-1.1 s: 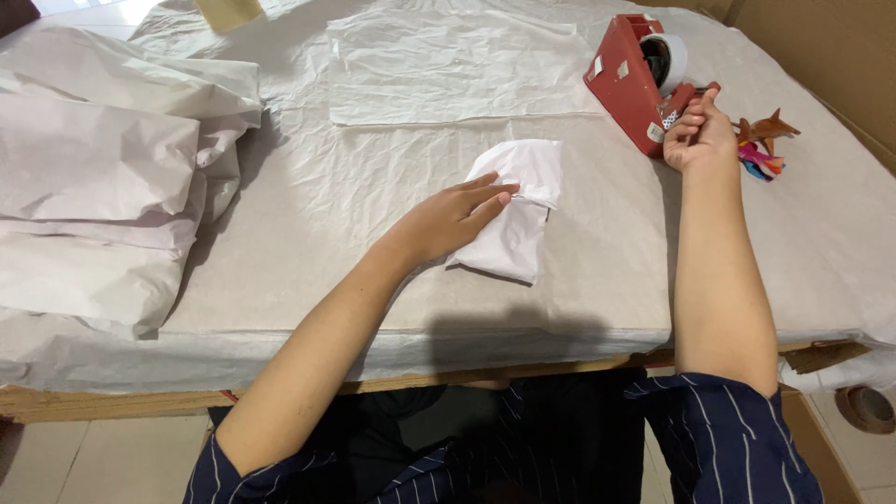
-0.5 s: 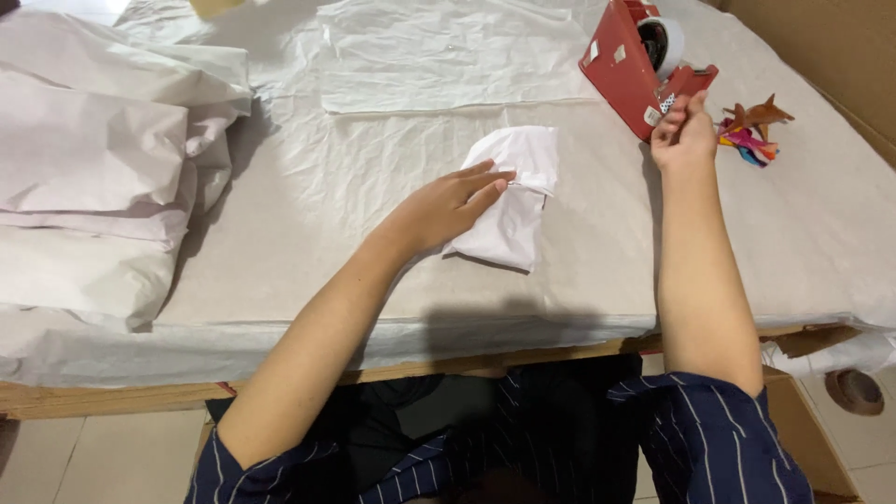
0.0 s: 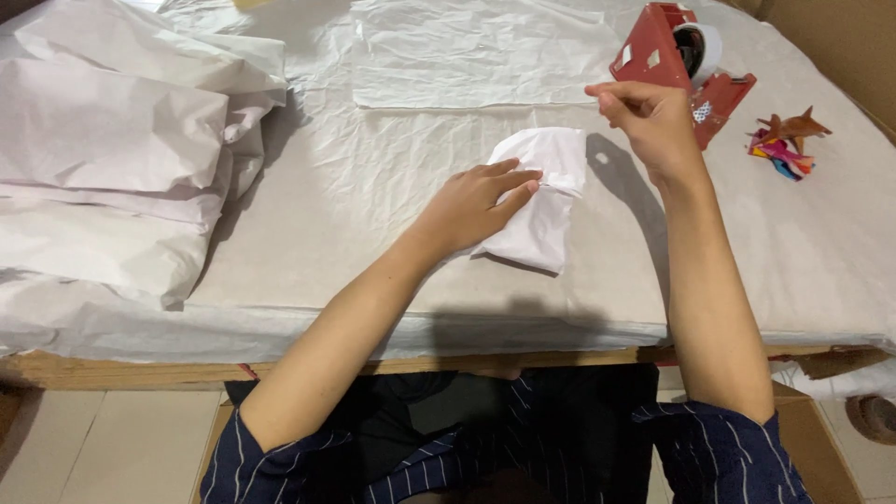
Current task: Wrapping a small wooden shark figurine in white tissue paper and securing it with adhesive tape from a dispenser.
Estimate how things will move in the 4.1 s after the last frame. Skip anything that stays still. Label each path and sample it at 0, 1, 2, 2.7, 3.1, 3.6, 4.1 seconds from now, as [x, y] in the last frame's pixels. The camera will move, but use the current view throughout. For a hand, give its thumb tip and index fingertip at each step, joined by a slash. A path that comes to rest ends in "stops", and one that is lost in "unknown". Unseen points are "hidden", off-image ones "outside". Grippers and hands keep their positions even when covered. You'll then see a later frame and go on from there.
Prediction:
piece of clear tape: [592, 92] [572, 120] [574, 110] [557, 133] [539, 169] [542, 179] [542, 184]
right hand: [598, 95]/[591, 87] [572, 118]/[581, 108] [574, 105]/[580, 103] [554, 130]/[564, 134] [542, 162]/[545, 160] [544, 178]/[547, 176] [545, 190]/[548, 186]

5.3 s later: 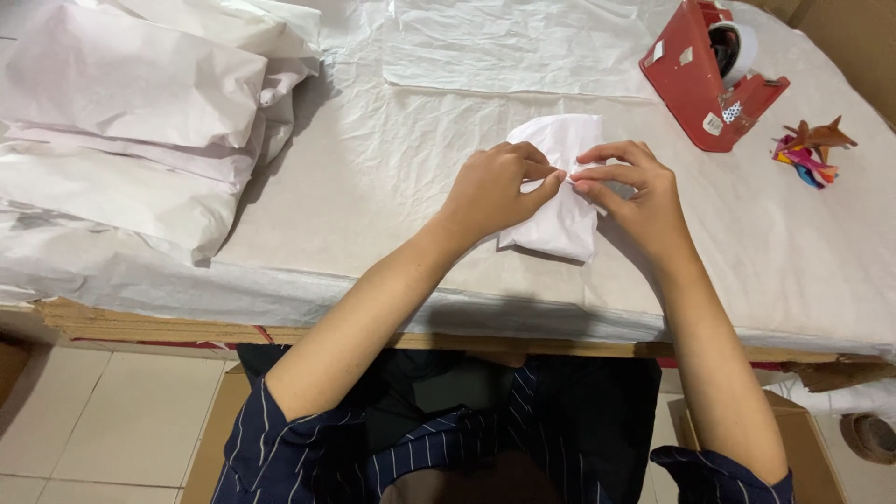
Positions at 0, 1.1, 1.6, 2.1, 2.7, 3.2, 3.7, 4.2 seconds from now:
white tissue-wrapped parcel: [556, 188] [555, 174] [566, 145] [578, 129] [516, 62] outside outside outside
left hand: [563, 179]/[558, 175] [513, 118]/[508, 168] [526, 148]/[522, 125] [546, 145]/[545, 121] [499, 93]/[502, 90] outside outside outside
right hand: [573, 188]/[574, 179] [524, 273]/[519, 193] [569, 206]/[637, 121] [615, 164]/[628, 129] [627, 143]/[619, 139] [615, 149]/[607, 146] stops

